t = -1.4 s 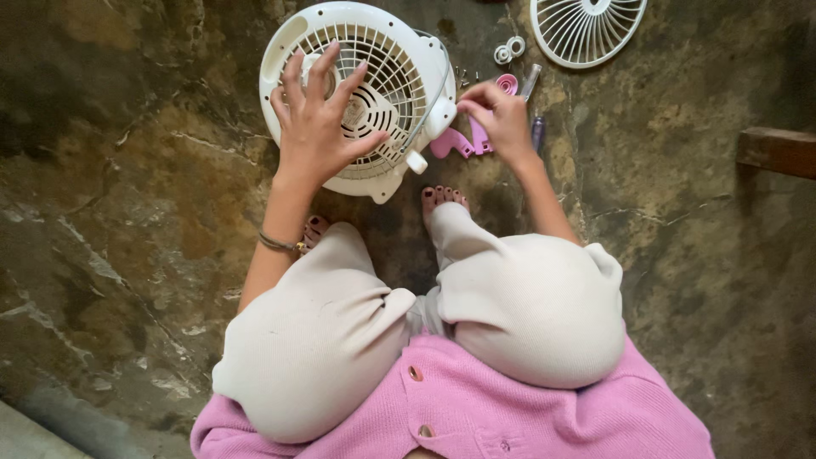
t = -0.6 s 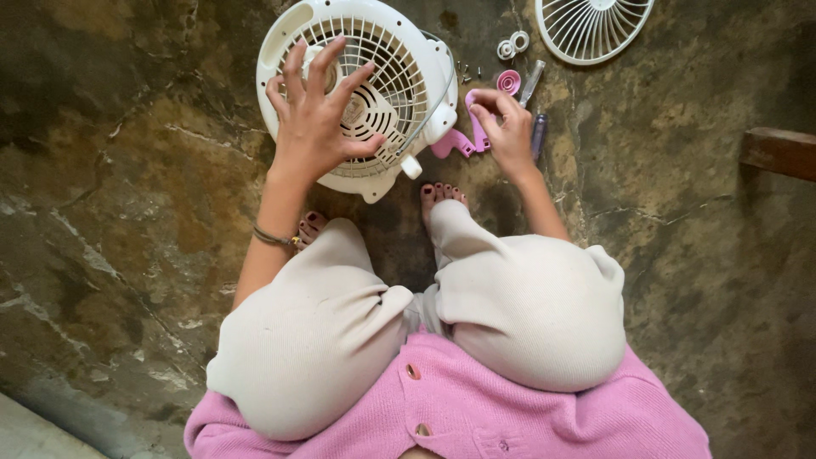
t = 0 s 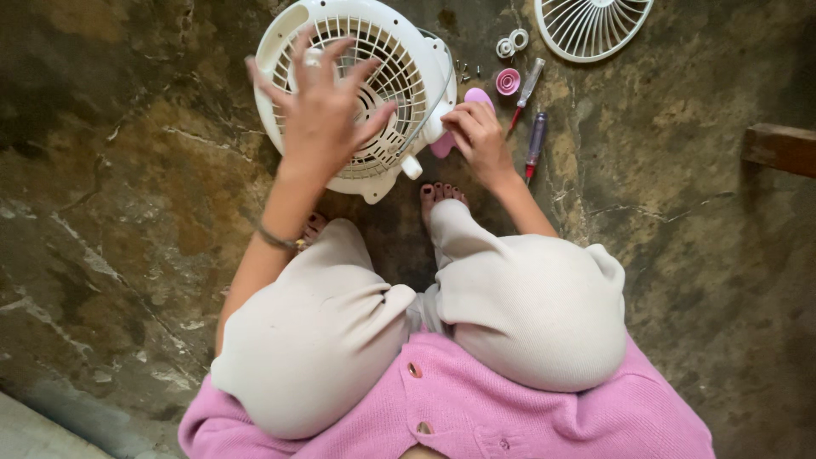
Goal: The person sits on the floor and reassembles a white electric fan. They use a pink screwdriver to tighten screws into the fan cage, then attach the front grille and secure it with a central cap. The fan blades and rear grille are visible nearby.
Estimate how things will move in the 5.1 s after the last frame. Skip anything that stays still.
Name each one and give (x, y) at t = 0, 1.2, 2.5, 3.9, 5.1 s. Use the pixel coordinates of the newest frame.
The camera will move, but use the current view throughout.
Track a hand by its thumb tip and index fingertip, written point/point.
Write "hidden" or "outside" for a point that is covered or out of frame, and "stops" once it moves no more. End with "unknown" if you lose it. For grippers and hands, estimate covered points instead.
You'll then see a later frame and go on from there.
clear-handled screwdriver with red shaft: (525, 94) (525, 94) (458, 147) (445, 151) (439, 166)
left hand: (389, 114)/(370, 72) (420, 122)/(386, 50) (392, 140)/(392, 75) (404, 139)/(395, 73) (404, 141)/(396, 74)
right hand: (450, 131)/(448, 120) (491, 120)/(486, 107) (465, 157)/(467, 137) (436, 166)/(427, 144) (459, 184)/(441, 170)

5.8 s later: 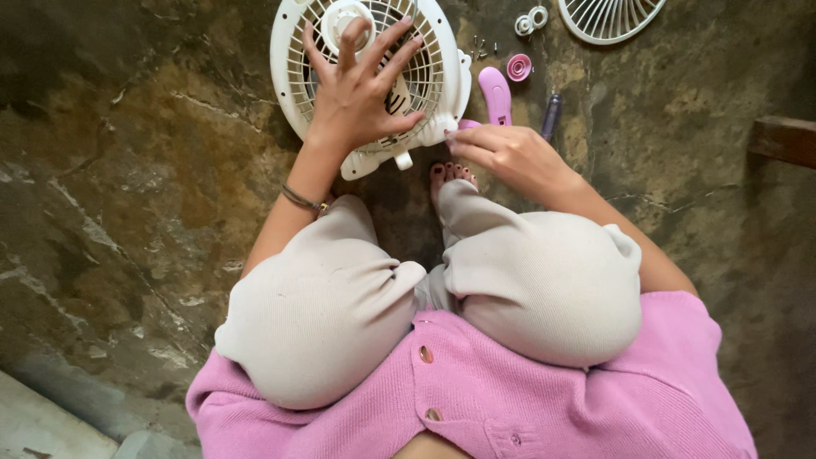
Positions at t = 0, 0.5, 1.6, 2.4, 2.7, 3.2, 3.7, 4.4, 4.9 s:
clear-handled screwdriver with red shaft: (454, 135) (453, 139) (450, 139) (450, 140) (450, 138) (448, 138) (448, 135) (525, 116) (501, 129)
right hand: (472, 157)/(453, 144) (440, 166)/(465, 136) (464, 158)/(449, 142) (471, 157)/(450, 138) (454, 149)/(466, 142) (475, 160)/(449, 145) (438, 143)/(472, 142) (543, 126)/(549, 109) (501, 135)/(499, 123)

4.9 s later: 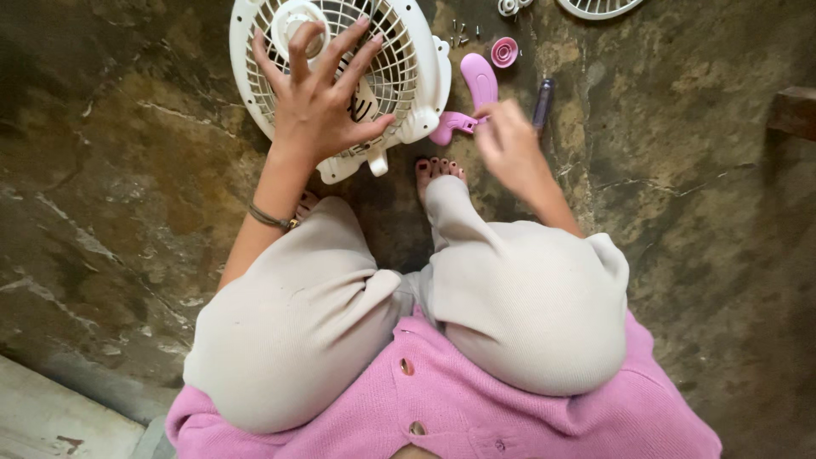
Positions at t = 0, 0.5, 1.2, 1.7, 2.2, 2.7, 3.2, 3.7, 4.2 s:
clear-handled screwdriver with red shaft: (485, 122) (477, 162) (453, 161) (458, 158) hidden hidden hidden (488, 109) hidden
left hand: (383, 117)/(371, 48) (416, 156)/(432, 122) (396, 133)/(375, 131) (381, 125)/(367, 130) (391, 137)/(375, 138) (399, 144)/(386, 146) (401, 149)/(386, 155) stops
right hand: (485, 129)/(481, 115) (457, 95)/(448, 108) (437, 94)/(425, 79) (438, 101)/(435, 93) (450, 94)/(440, 91) (432, 110)/(434, 84) (453, 120)/(463, 97) (482, 115)/(488, 91) (448, 146)/(434, 127)

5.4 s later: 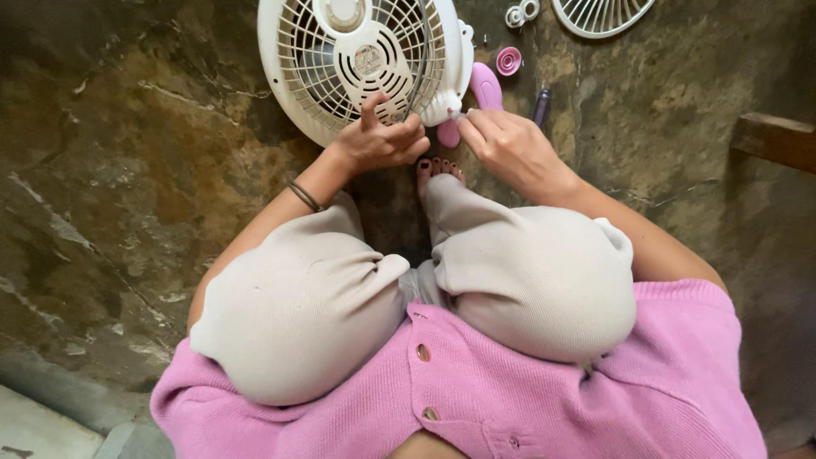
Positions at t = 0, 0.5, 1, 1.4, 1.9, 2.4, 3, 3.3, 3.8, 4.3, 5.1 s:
white fan body with rear grille: (363, 61) (363, 57) (360, 50) (356, 55) (359, 48) (354, 43) (354, 43) (353, 43) (359, 46) stops
clear-handled screwdriver with red shaft: (456, 116) (454, 113) (543, 75) (539, 57) (536, 61) (534, 65) (546, 58) (517, 75) (464, 107) (439, 107) (484, 95)
left hand: (418, 135)/(408, 141) (420, 133)/(406, 137) (361, 143)/(370, 145) (353, 156)/(342, 138) (403, 119)/(431, 45) (369, 110)/(416, 55) (371, 107)/(417, 55) stops
right hand: (478, 142)/(464, 122) (441, 118)/(477, 123) (567, 72)/(576, 60) (530, 61)/(533, 52) (492, 42)/(500, 33) (466, 49)/(477, 37) (476, 51)/(485, 36) (505, 36)/(511, 26) (443, 96)/(449, 87) (426, 103)/(432, 92) (487, 97)/(493, 79)

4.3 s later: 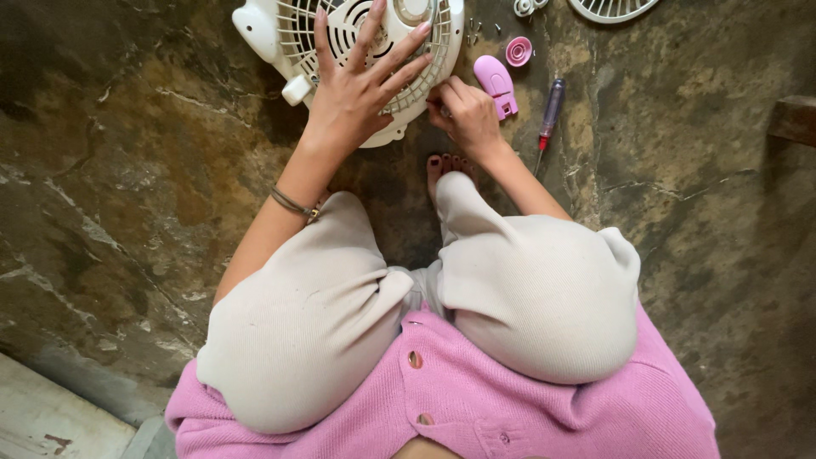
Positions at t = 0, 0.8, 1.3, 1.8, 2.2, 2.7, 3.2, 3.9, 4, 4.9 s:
clear-handled screwdriver with red shaft: (446, 111) (490, 103) (459, 100) (451, 104) (444, 106) hidden hidden (456, 108) (452, 112) hidden
right hand: (432, 107)/(438, 96) (494, 104)/(499, 85) (468, 107)/(472, 90) (457, 111)/(462, 92) (438, 113)/(429, 81) (436, 118)/(426, 87) (424, 115)/(417, 81) (445, 125)/(460, 66) (457, 134)/(464, 86) (422, 105)/(456, 109)

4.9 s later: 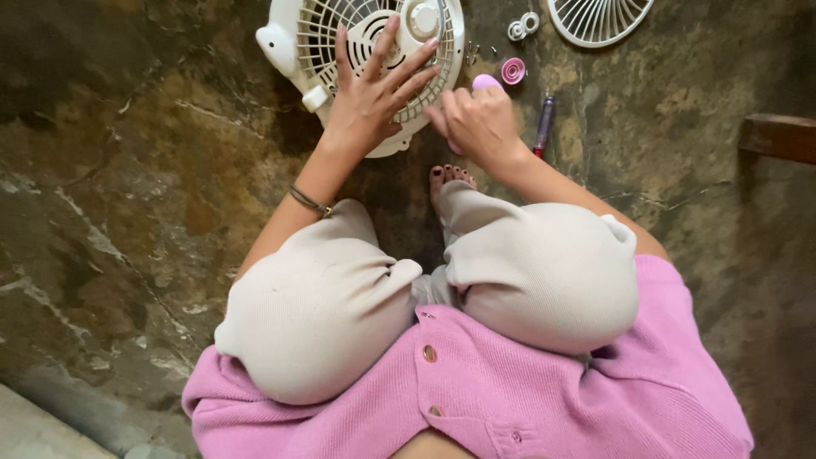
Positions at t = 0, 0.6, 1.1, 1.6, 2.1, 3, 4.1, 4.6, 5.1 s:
right hand: (427, 110)/(458, 113) (465, 117)/(460, 108) (469, 129)/(442, 108) (449, 125)/(449, 112) (471, 131)/(443, 109) (450, 132)/(442, 94) (466, 134)/(443, 120) (461, 122)/(455, 111) (457, 131)/(446, 105)

